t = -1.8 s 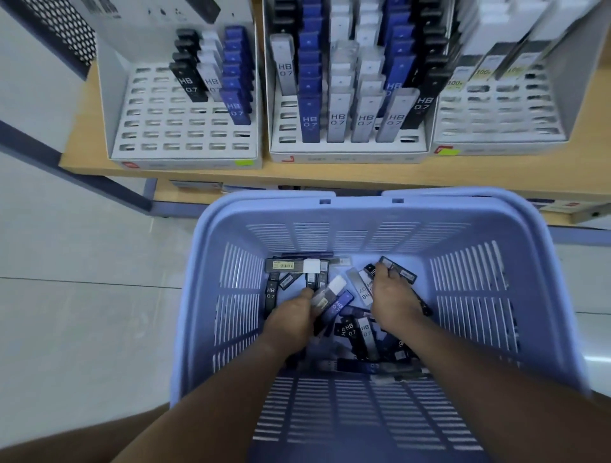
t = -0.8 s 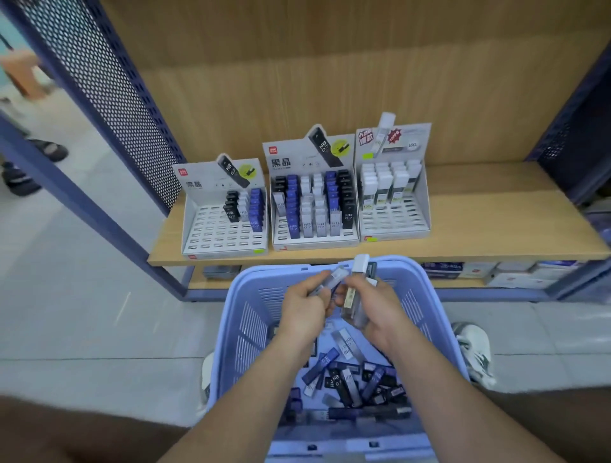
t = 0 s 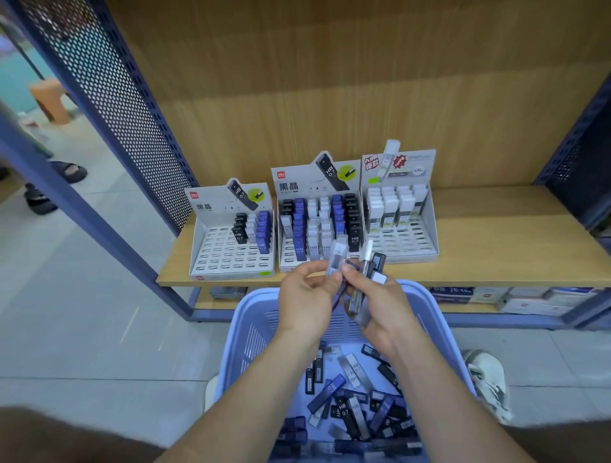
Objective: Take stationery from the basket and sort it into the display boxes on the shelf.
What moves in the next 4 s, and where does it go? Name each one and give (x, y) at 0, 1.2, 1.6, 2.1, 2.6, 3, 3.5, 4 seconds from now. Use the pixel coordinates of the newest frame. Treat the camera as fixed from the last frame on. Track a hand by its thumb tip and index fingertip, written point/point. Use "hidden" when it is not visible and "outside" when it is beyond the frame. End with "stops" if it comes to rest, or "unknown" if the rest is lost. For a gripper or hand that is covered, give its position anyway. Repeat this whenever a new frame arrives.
clear HB lead case: (336, 260) (285, 239) (250, 223) (241, 230) (249, 237) (250, 239) hidden hidden
blue HB lead case: hidden (313, 263) (331, 226) (306, 237) (300, 243) (293, 247) (296, 233) (287, 237)
white-capped lead case: (362, 272) (312, 220) (343, 209) (318, 222) (313, 230) (308, 234) (325, 232) (319, 242)
clear HB lead case: (371, 296) (327, 234) (348, 232) (327, 248) (323, 254) (318, 255) (326, 255) (320, 263)
left hand: (339, 270)/(334, 262) (285, 261)/(302, 215) (255, 214)/(265, 205) (240, 226)/(242, 223) (246, 230)/(249, 225) (239, 230)/(245, 235) (293, 225)/(295, 230) (279, 249)/(284, 232)
right hand: (339, 269)/(340, 266) (288, 232)/(294, 230) (321, 214)/(320, 207) (303, 228)/(296, 227) (300, 232)/(293, 233) (292, 236)/(292, 232) (301, 229)/(304, 228) (297, 236)/(298, 236)

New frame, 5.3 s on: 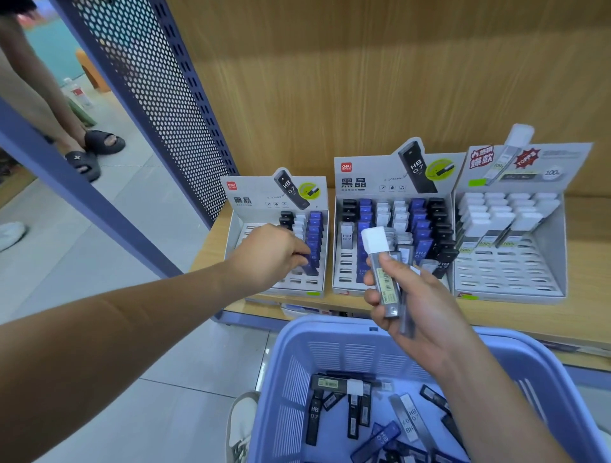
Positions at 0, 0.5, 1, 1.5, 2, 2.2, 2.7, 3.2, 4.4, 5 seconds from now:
white-capped lead case: (382, 271) (380, 272) (387, 267) (401, 253) (510, 210) (531, 202) (558, 207) (550, 217) (546, 225) (546, 225)
black HB lead case: hidden hidden hidden hidden hidden outside outside outside (577, 270) (472, 249)
black HB lead case: hidden hidden hidden hidden outside outside outside outside (605, 261) (553, 282)
clear HB lead case: (408, 313) (409, 315) (419, 318) (456, 297) (594, 300) outside outside outside (587, 315) (531, 315)
left hand: (306, 253)/(306, 254) (311, 253)/(316, 249) (370, 242)/(380, 227) (386, 212)/(389, 209) (494, 190)/(504, 166) (525, 189)/(544, 167) (565, 198)/(583, 184) (555, 199)/(555, 202) (586, 243)/(587, 237) (461, 231)/(465, 223)
right hand: (373, 256)/(362, 261) (374, 259)/(351, 262) (390, 237)/(357, 258) (411, 238)/(395, 255) (577, 235)/(579, 251) (610, 248)/(603, 246) outside outside/(607, 243) (573, 248)/(541, 248) (519, 277)/(510, 263)

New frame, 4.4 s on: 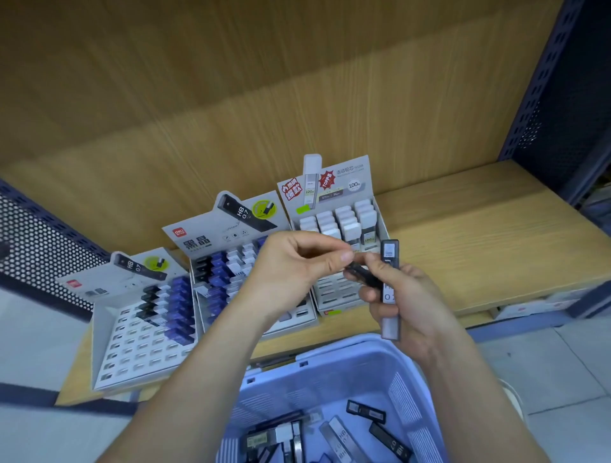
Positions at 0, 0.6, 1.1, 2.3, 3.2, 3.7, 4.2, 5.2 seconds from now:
black HB lead case: (364, 276) (281, 285) (287, 302) (293, 305) (122, 310) (140, 328) (141, 331) (112, 343)
black HB lead case: (390, 258) (367, 286) (371, 277) (344, 286) (230, 294) (198, 306) (194, 321) (139, 307)
clear HB lead case: (390, 310) (359, 322) (356, 291) (333, 306) (220, 313) (187, 325) (183, 339) (196, 333)
left hand: (351, 256)/(352, 249) (271, 270)/(270, 262) (286, 291)/(289, 280) (293, 298)/(299, 286) (105, 300)/(115, 290) (126, 319)/(138, 309) (134, 323)/(146, 311) (123, 297)/(125, 291)
right hand: (361, 256)/(348, 259) (341, 290)/(337, 277) (348, 275)/(336, 270) (323, 289)/(310, 292) (218, 303)/(208, 310) (187, 318)/(180, 322) (184, 337)/(172, 341) (199, 355)/(185, 339)

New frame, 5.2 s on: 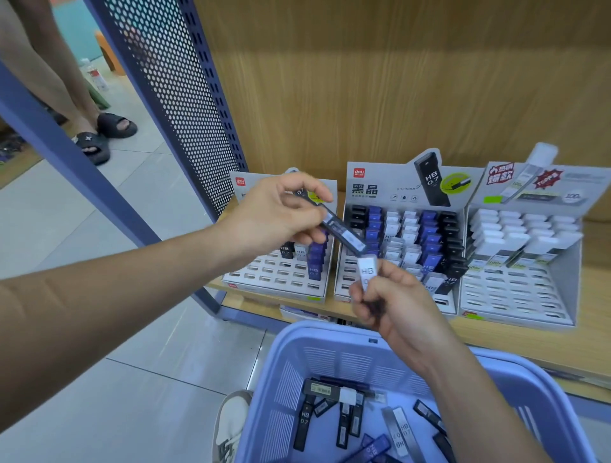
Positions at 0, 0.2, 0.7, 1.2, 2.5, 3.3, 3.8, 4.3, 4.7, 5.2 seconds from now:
black HB lead case: (339, 229) (341, 249) (276, 231) (283, 254) stops
clear HB lead case: (368, 277) (379, 266) (370, 278) (364, 283) (311, 243) (298, 257) stops
left hand: (326, 213)/(329, 209) (325, 232)/(331, 224) (269, 225)/(271, 219) (276, 241)/(280, 242) (299, 226)/(307, 221) (298, 249)/(303, 247) (311, 226)/(317, 226) (363, 429)/(354, 430) outside (335, 452)/(364, 426)
right hand: (360, 297)/(354, 277) (342, 266)/(346, 256) (361, 259)/(355, 259) (353, 273)/(340, 270) (364, 282)/(355, 276) (314, 311)/(307, 289) (352, 321)/(338, 308) (431, 436)/(433, 408) outside/(418, 433) outside/(426, 454)

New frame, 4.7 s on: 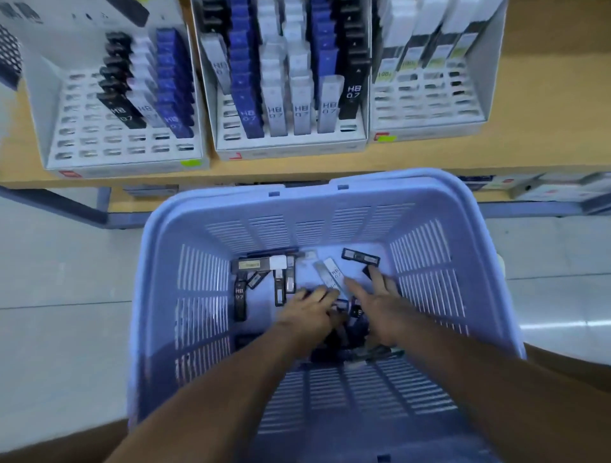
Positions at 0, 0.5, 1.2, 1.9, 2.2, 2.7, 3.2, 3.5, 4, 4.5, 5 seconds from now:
black HB lead case: hidden hidden (285, 243) (288, 223) (177, 142) (44, 70) (83, 107) (99, 115) (109, 119) hidden hidden
blue HB lead case: hidden hidden hidden hidden hidden hidden hidden hidden hidden (188, 119) (148, 46)
bunch of lead cases: hidden hidden (315, 288) (377, 190) (337, 195) (244, 158) (211, 114) (229, 138) (212, 156) (197, 181) (240, 113)
left hand: (335, 328)/(340, 307) (275, 311)/(299, 283) (297, 251)/(297, 244) (297, 193)/(311, 179) (167, 158)/(153, 75) outside/(3, 8) (70, 89)/(84, 81) (92, 99)/(108, 91) (94, 104)/(94, 112) (172, 74)/(200, 88) (121, 71)/(92, 41)
right hand: (371, 336)/(348, 273) (355, 319)/(357, 286) (301, 266)/(293, 276) (305, 159)/(327, 159) (251, 170)/(270, 170) (162, 87)/(189, 124) (137, 61)/(166, 90) (175, 99)/(186, 117) (158, 121)/(165, 131) (133, 147)/(141, 154) (178, 73)/(201, 81)

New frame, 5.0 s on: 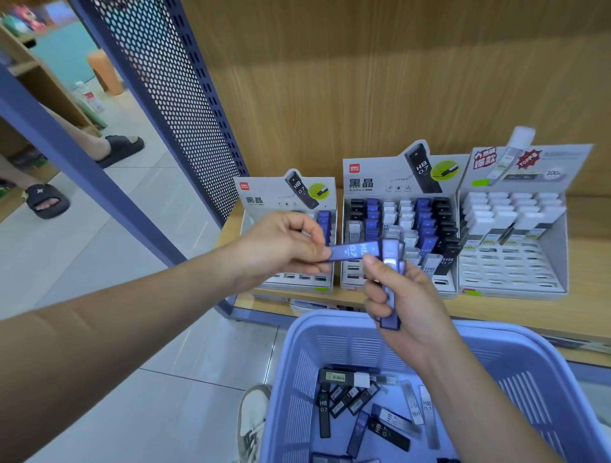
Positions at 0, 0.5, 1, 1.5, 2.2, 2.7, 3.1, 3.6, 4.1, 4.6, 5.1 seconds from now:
blue HB lead case: (351, 251) (352, 278) (303, 264) (316, 268) (321, 270) (323, 273) (323, 273) (323, 273) hidden hidden hidden
blue HB lead case: hidden (382, 259) (393, 278) (391, 276) (388, 283) (387, 284) (375, 268) (398, 219) (435, 240) (436, 247) (430, 252)
bunch of lead cases: (390, 284) (391, 290) (404, 287) (403, 290) (406, 292) (408, 290) (419, 293) (505, 284) (539, 297) (536, 298) (527, 297)
left hand: (329, 255)/(322, 243) (354, 256)/(358, 248) (297, 261)/(299, 254) (312, 262)/(314, 254) (318, 256)/(325, 251) (337, 255)/(360, 245) (349, 245)/(357, 249) (381, 194)/(386, 194) (439, 229)/(438, 219) (439, 244)/(437, 234) (433, 235)/(437, 235)
right hand: (362, 263)/(367, 264) (355, 262)/(356, 263) (383, 257)/(368, 252) (388, 252)/(362, 253) (385, 263)/(360, 269) (383, 262)/(363, 274) (392, 269)/(371, 279) (487, 263)/(478, 254) (526, 268)/(515, 262) (525, 273)/(502, 260) (515, 268)/(513, 270)

